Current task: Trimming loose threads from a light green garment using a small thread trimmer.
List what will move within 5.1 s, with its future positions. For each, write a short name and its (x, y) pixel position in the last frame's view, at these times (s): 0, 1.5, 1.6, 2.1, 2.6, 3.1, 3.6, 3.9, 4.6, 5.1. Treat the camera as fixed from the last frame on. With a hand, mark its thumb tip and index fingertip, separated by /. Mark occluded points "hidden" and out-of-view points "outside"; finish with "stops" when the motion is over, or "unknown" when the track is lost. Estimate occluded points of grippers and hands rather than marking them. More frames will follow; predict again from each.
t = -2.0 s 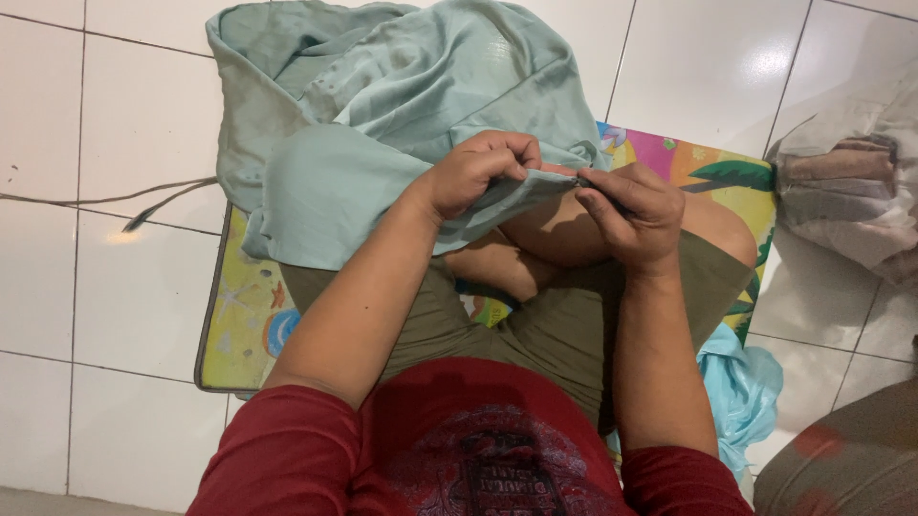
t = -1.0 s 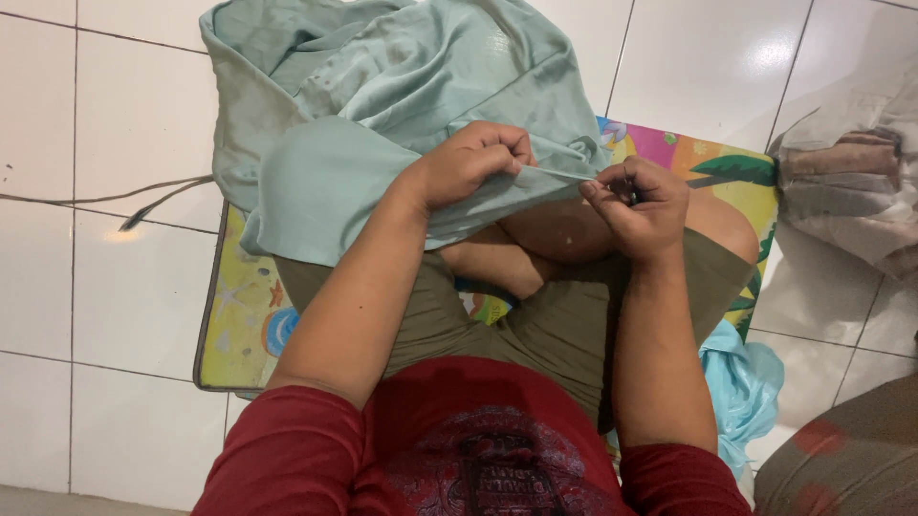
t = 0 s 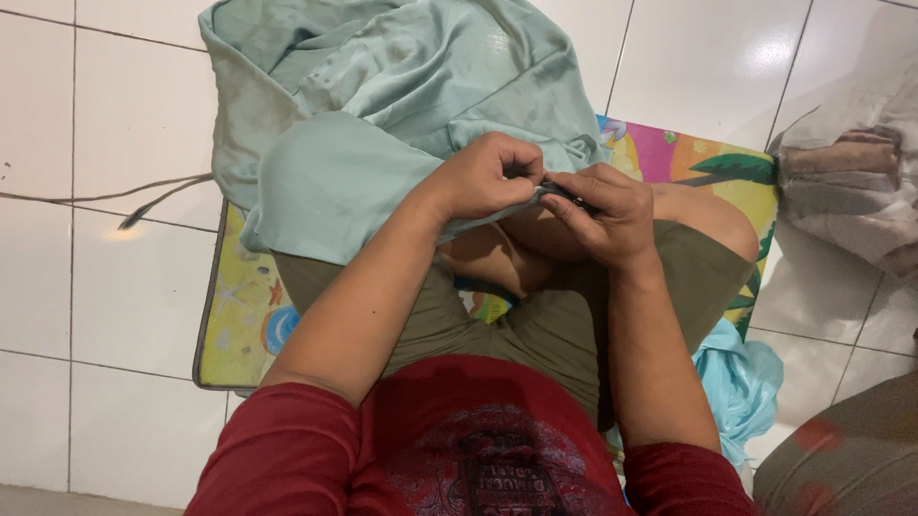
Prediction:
small black thread trimmer: (568, 196) (618, 192) (618, 192) (615, 192) (602, 194) (567, 201) (565, 201) (578, 211) (601, 203) (572, 206)
left hand: (525, 187)/(522, 197) (519, 179)/(520, 180) (520, 181)/(521, 181) (519, 192)/(521, 191) (536, 190)/(540, 186) (539, 189)/(543, 187) (538, 189)/(542, 193) (538, 196)/(539, 200) (510, 196)/(508, 196) (513, 188)/(509, 187)
right hand: (548, 196)/(554, 180) (568, 199)/(584, 201) (569, 200)/(583, 202) (567, 201)/(581, 202) (577, 196)/(585, 167) (550, 197)/(556, 187) (546, 198)/(554, 184) (533, 204)/(537, 200) (559, 195)/(565, 196) (535, 206)/(544, 179)

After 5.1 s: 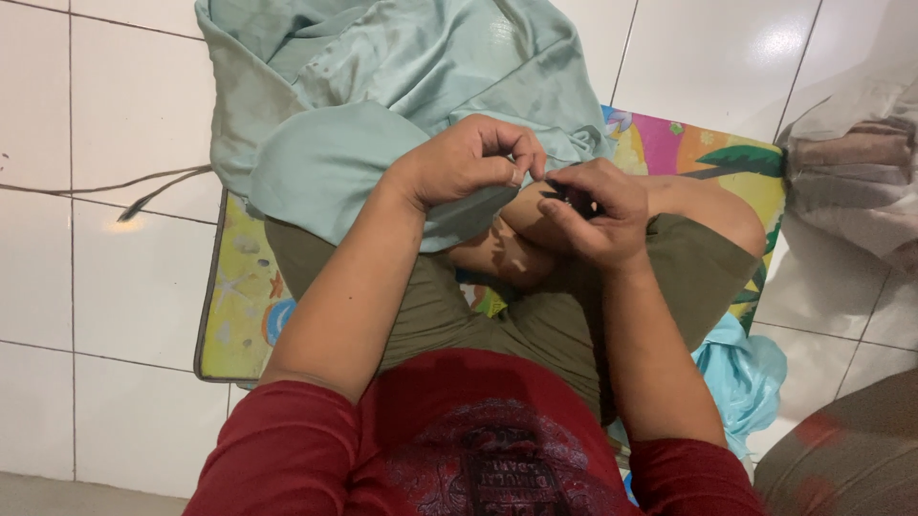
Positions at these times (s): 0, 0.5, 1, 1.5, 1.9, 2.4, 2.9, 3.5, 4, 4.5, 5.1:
light green garment: (399, 95) (399, 96) (399, 93) (404, 74) stops
small black thread trimmer: (577, 199) (569, 208) (599, 200) (661, 175) (625, 171) (580, 180) (591, 193) (663, 190) (583, 185) (572, 185) (634, 193)
left hand: (517, 180)/(512, 180) (521, 175)/(517, 180) (498, 180)/(493, 179) (513, 140)/(519, 136) (524, 156)/(522, 152) (539, 176)/(527, 173) (549, 180)/(545, 184) (525, 159)/(511, 163) (538, 174)/(523, 173) (543, 178)/(532, 181) (529, 173)/(517, 175)
right hand: (538, 199)/(548, 171) (522, 213)/(536, 183) (557, 192)/(559, 200) (628, 178)/(631, 176) (609, 179)/(608, 146) (564, 182)/(566, 164) (559, 186)/(561, 176) (617, 174)/(631, 173) (564, 188)/(570, 168) (556, 189)/(564, 167) (591, 181)/(602, 181)

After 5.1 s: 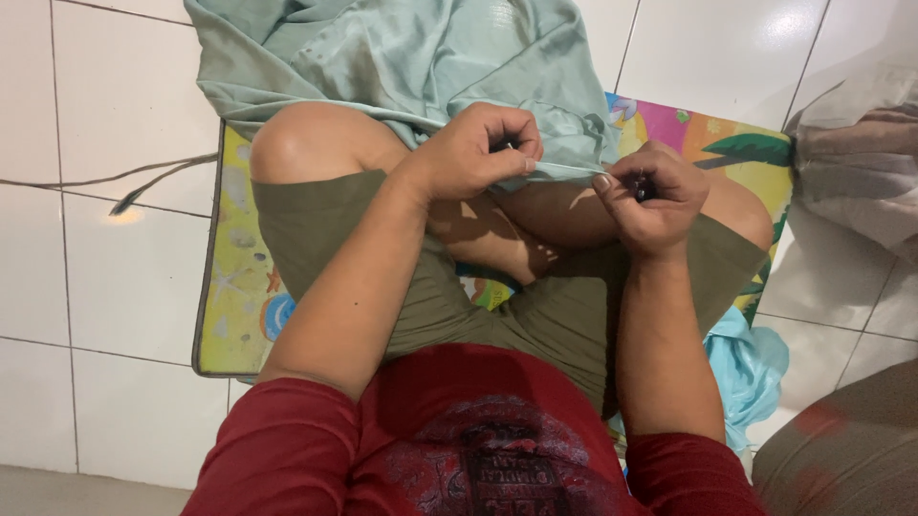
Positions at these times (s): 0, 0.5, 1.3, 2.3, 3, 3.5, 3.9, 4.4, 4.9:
light green garment: (404, 62) (410, 62) (409, 62) (413, 63) (477, 85) (410, 78) (418, 120) (426, 105) (440, 105)
small black thread trimmer: (640, 186) (623, 177) (601, 186) (624, 189) (695, 172) (803, 171) (759, 173) (674, 171) (654, 155)
left hand: (532, 167)/(520, 169) (539, 167)/(531, 161) (555, 181)/(550, 178) (522, 181)/(521, 180) (450, 82)/(460, 43) unknown
right hand: (596, 174)/(607, 174) (594, 176)/(599, 141) (557, 195)/(575, 151) (587, 186)/(588, 189) (687, 179)/(680, 177) (791, 170)/(769, 174) (722, 193)/(720, 189) (630, 187)/(633, 174) (622, 159)/(618, 145)

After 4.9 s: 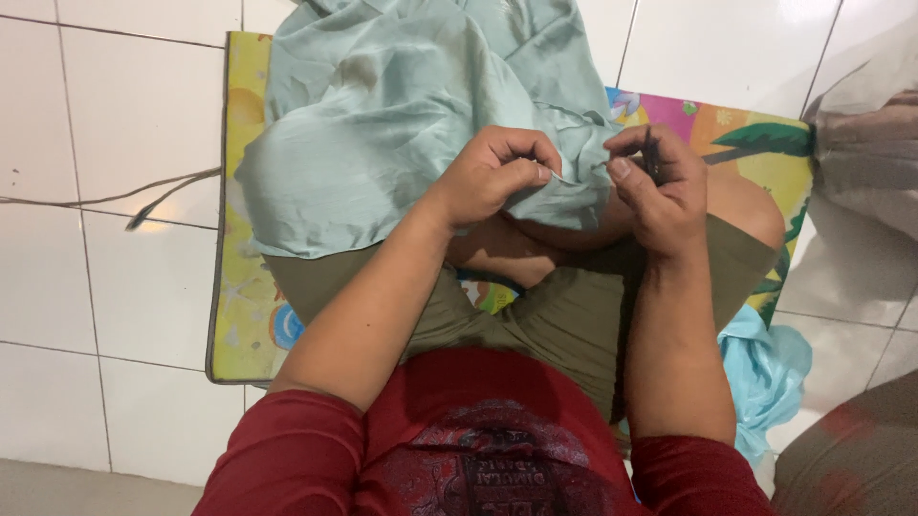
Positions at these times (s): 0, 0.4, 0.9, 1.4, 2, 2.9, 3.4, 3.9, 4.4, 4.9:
small black thread trimmer: (651, 158) (619, 187) (590, 179) (639, 178) (595, 190) (595, 188) (647, 171) (616, 178) (576, 185) (573, 183)
left hand: (547, 172)/(558, 179) (540, 162)/(550, 169) (554, 170)/(565, 172) (539, 183)/(550, 183) (541, 175)/(547, 183) (541, 181)/(547, 180) (526, 176)/(537, 183) (530, 178)/(550, 188) stops
right hand: (618, 163)/(614, 148) (577, 178)/(576, 159) (564, 176)/(571, 151) (599, 166)/(609, 176) (566, 190)/(571, 171) (554, 190)/(563, 184) (599, 167)/(615, 172) (576, 184)/(588, 149) (552, 188)/(558, 170) (550, 183)/(556, 163)

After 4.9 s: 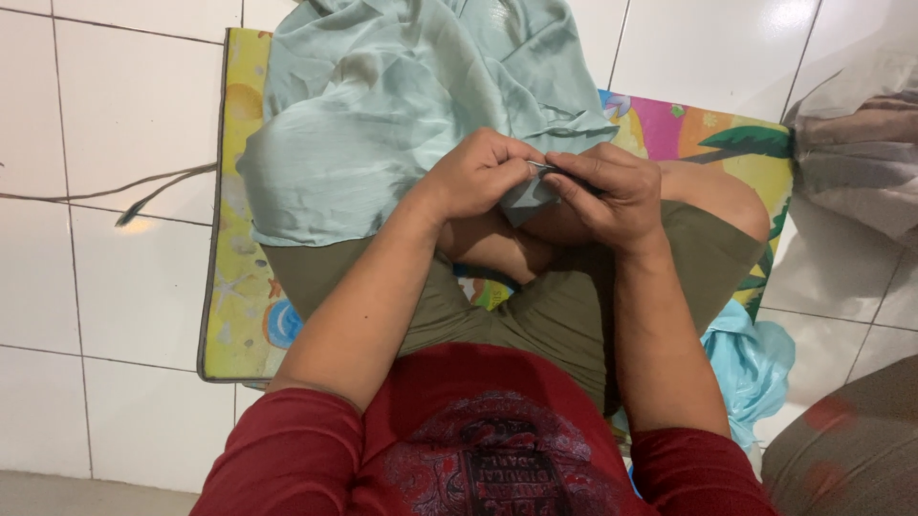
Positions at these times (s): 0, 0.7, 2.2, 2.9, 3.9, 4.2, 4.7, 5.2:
small black thread trimmer: (571, 176) (600, 175) (574, 176) (596, 172) (610, 168) (604, 174) (577, 201) (571, 197)
left hand: (532, 170)/(554, 180) (525, 176)/(555, 158) (535, 174)/(553, 175) (524, 174)/(537, 171) (532, 195)/(534, 202) (529, 206)/(530, 210) (531, 208)/(537, 211) (535, 206)/(540, 210)
right hand: (548, 177)/(555, 157) (571, 163)/(572, 159) (556, 176)/(557, 163) (562, 166)/(572, 161) (570, 164)/(583, 166) (569, 169)/(578, 165) (560, 209)/(560, 188) (547, 206)/(549, 182)

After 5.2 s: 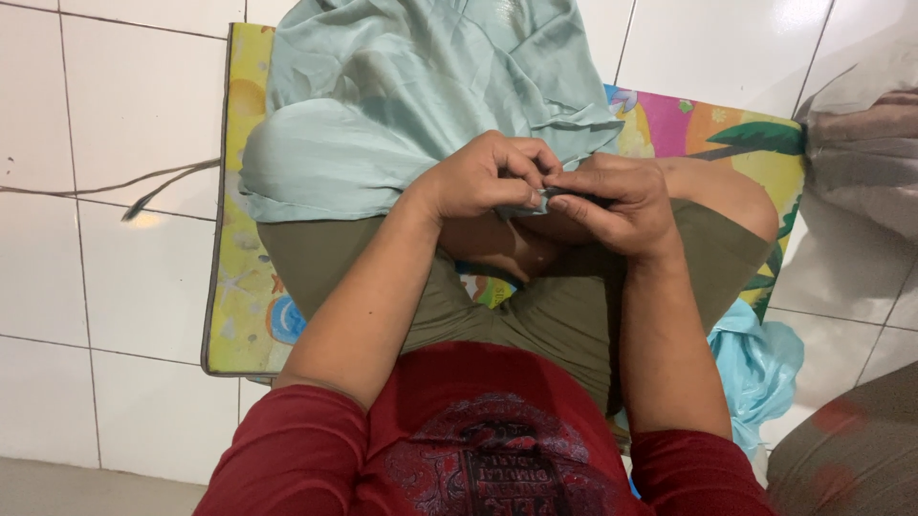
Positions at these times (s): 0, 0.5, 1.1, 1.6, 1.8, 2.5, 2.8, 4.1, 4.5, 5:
light green garment: (425, 103) (423, 102) (426, 100) (429, 100) (428, 100) (426, 87) (444, 76) stops
small black thread trimmer: (574, 193) (606, 189) (609, 172) (568, 193) (568, 192) (651, 168) (640, 163) (576, 182) (582, 177) (643, 163)
left hand: (537, 202)/(541, 207) (529, 200)/(541, 201) (514, 192)/(527, 204) (515, 190)/(530, 201) (520, 190)/(530, 202) (516, 161)/(525, 168) (523, 159)/(530, 169) (532, 177)/(551, 176) (537, 178)/(552, 181) (515, 170)/(529, 175)
right hand: (549, 203)/(551, 179) (568, 195)/(576, 188) (580, 184)/(580, 148) (549, 200)/(546, 177) (543, 199)/(541, 176) (608, 159)/(620, 164) (600, 156)/(610, 149) (552, 184)/(558, 166) (548, 184)/(560, 164) (603, 163)/(614, 164)

